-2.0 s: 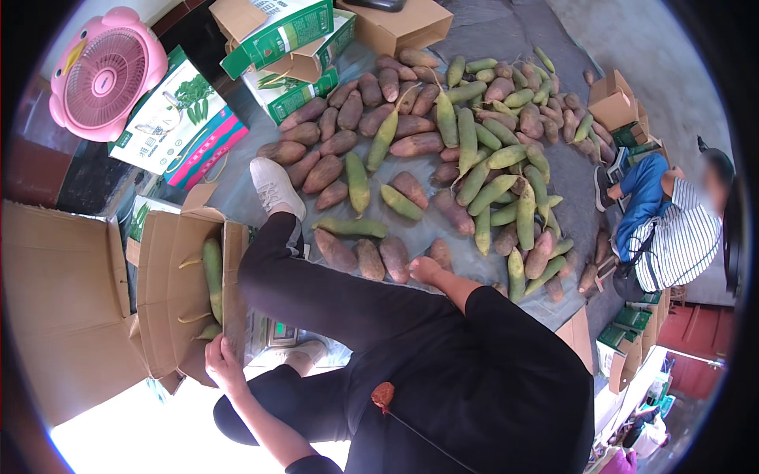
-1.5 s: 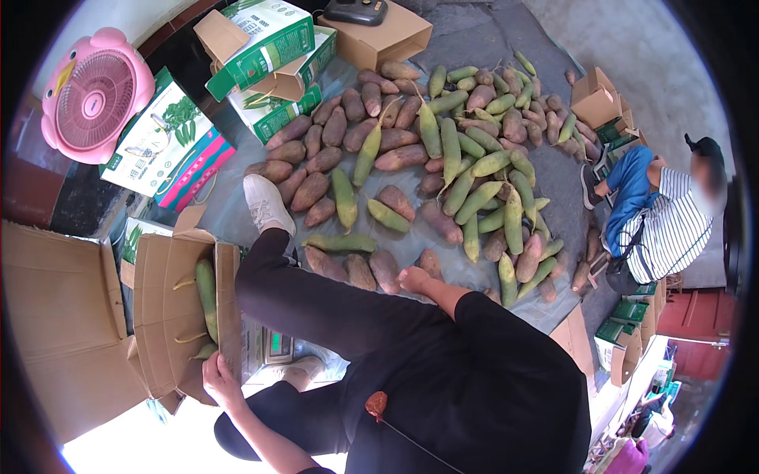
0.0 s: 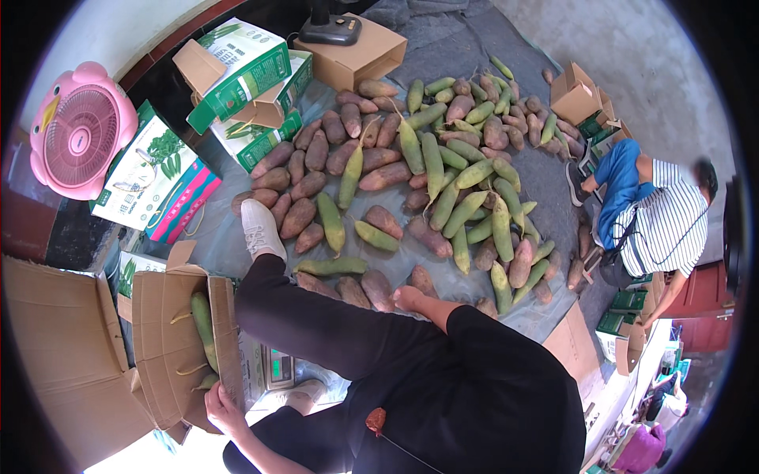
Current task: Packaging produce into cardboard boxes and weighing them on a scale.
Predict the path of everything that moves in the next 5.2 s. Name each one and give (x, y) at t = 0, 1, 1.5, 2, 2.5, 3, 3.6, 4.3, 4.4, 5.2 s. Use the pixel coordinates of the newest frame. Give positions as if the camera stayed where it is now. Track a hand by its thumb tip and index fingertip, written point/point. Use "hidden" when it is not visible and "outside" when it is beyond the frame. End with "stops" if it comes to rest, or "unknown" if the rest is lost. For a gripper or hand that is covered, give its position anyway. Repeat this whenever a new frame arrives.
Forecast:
right hand: (395, 304)/(396, 302) (393, 307)/(395, 305) (398, 303)/(399, 302) (401, 302)/(403, 298) (397, 303)/(397, 299) (396, 303)/(397, 297) (391, 280)/(389, 273) (376, 175)/(378, 166) (377, 187)/(377, 180) (381, 260)/(380, 259)

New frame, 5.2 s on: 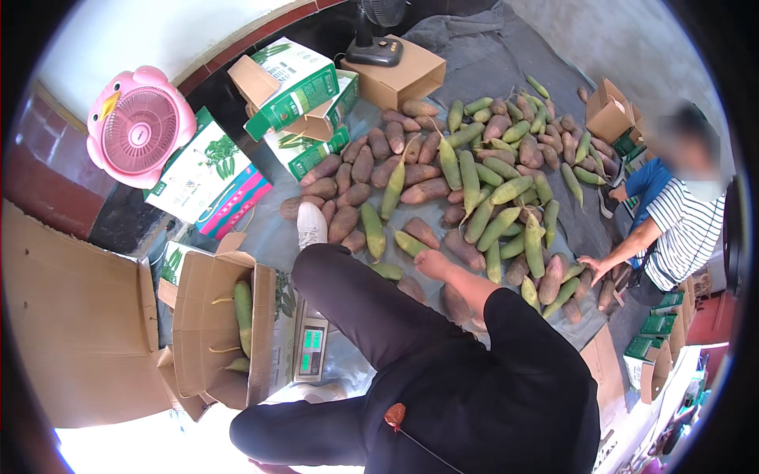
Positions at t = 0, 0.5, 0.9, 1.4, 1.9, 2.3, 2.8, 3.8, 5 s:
printed cardboard produce box with rope handles: (228, 329) (228, 329) (222, 331) (208, 358) (208, 390) outside outside outside outside
right hand: (415, 268)/(414, 267) (438, 292)/(439, 291) (448, 295)/(453, 297) (457, 268)/(458, 269) (440, 269)/(441, 264) (419, 287)/(418, 279) (401, 292)/(400, 280) (413, 254)/(416, 236) (463, 233)/(467, 220)

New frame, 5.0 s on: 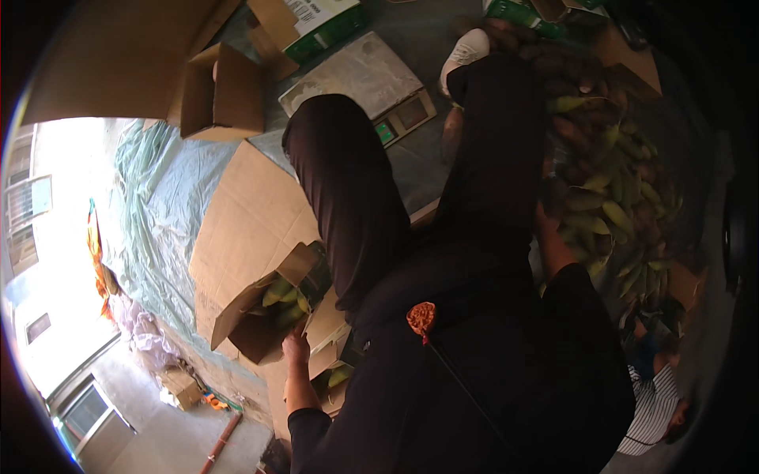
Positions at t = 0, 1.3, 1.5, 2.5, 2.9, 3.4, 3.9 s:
left hand: (311, 333)/(310, 319) (210, 262)/(202, 253) (220, 167)/(217, 152) (305, 86)/(308, 74) (303, 86)/(306, 74) (295, 85)/(298, 66) (357, 17)/outside
right hand: (550, 200)/(561, 195) (493, 141)/(491, 144) (503, 86)/(502, 83) outside (590, 16)/(583, 17) (629, 72)/(620, 64) outside

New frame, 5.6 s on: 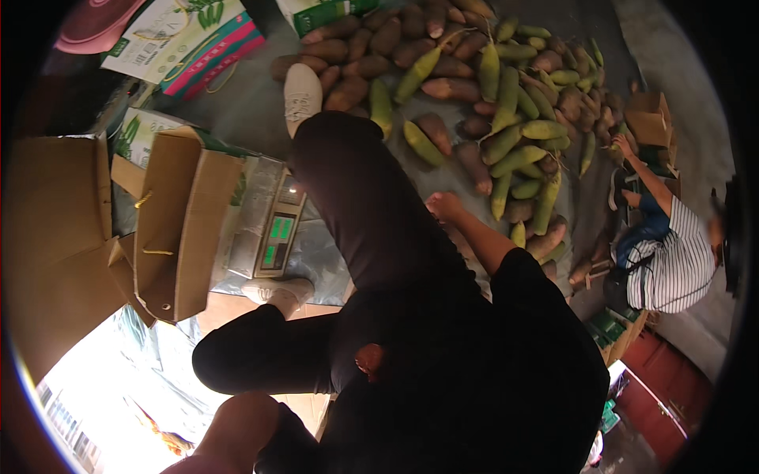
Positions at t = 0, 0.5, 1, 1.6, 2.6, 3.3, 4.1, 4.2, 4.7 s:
green and white cardboard box with yellow handles: (190, 225) (190, 225) (190, 225) (184, 226) (194, 223) (190, 232) (201, 217) stops
green radish with a thin root: (500, 145) (500, 145) (500, 145) (497, 138) (385, 92) hidden hidden hidden hidden
right hand: (424, 205)/(424, 205) (444, 208)/(443, 206) (490, 165)/(491, 169) (483, 148)/(487, 154) (418, 137)/(412, 113) (191, 182)/(190, 180) (432, 135)/(434, 132) (433, 150)/(435, 147) (408, 157)/(424, 148)

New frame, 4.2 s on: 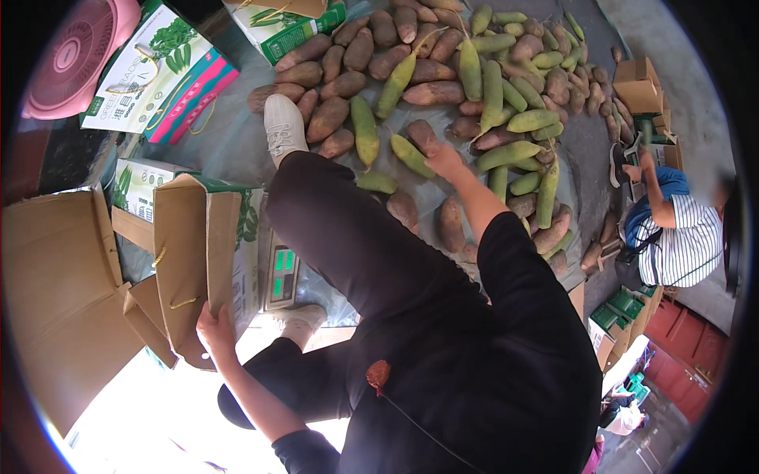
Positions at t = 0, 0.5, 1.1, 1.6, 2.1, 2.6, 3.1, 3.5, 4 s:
green and white cardboard box with yellow handles: (204, 263) (202, 267) (203, 273) (204, 269) (203, 269) (201, 275) (204, 282) (199, 268) (201, 263)
short green radish: (412, 155) (399, 158) (383, 145) (185, 181) (208, 248) (218, 234) stops
right hand: (423, 162)/(425, 158) (399, 173)/(413, 160) (389, 168)/(394, 149) (217, 175)/(177, 159) (206, 234)/(199, 234) (231, 206)/(223, 201) (173, 241)/(159, 226) (341, 114)/(338, 99) (444, 195)/(446, 192)

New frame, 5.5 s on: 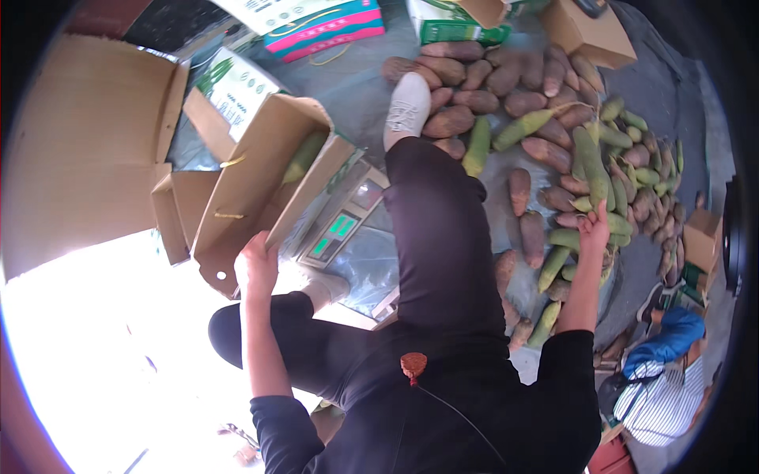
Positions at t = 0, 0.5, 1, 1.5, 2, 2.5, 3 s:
green and white cardboard box with yellow handles: (270, 190) (265, 204) (259, 199) (270, 189) (265, 188) (265, 192) (272, 188)
long green radish: (593, 169) (331, 93) (265, 204) hidden hidden hidden hidden
left hand: (272, 248)/(271, 238) (275, 247)/(271, 238) (270, 244)/(264, 236) (266, 243)/(259, 235) (260, 241)/(251, 228) (258, 245)/(251, 234) (271, 249)/(265, 239)
right hand: (603, 199)/(595, 203) (421, 78)/(423, 99) (243, 189)/(255, 174) (435, 97)/(431, 86) (582, 235)/(594, 231) (586, 251)/(606, 241) (583, 249)/(591, 246)

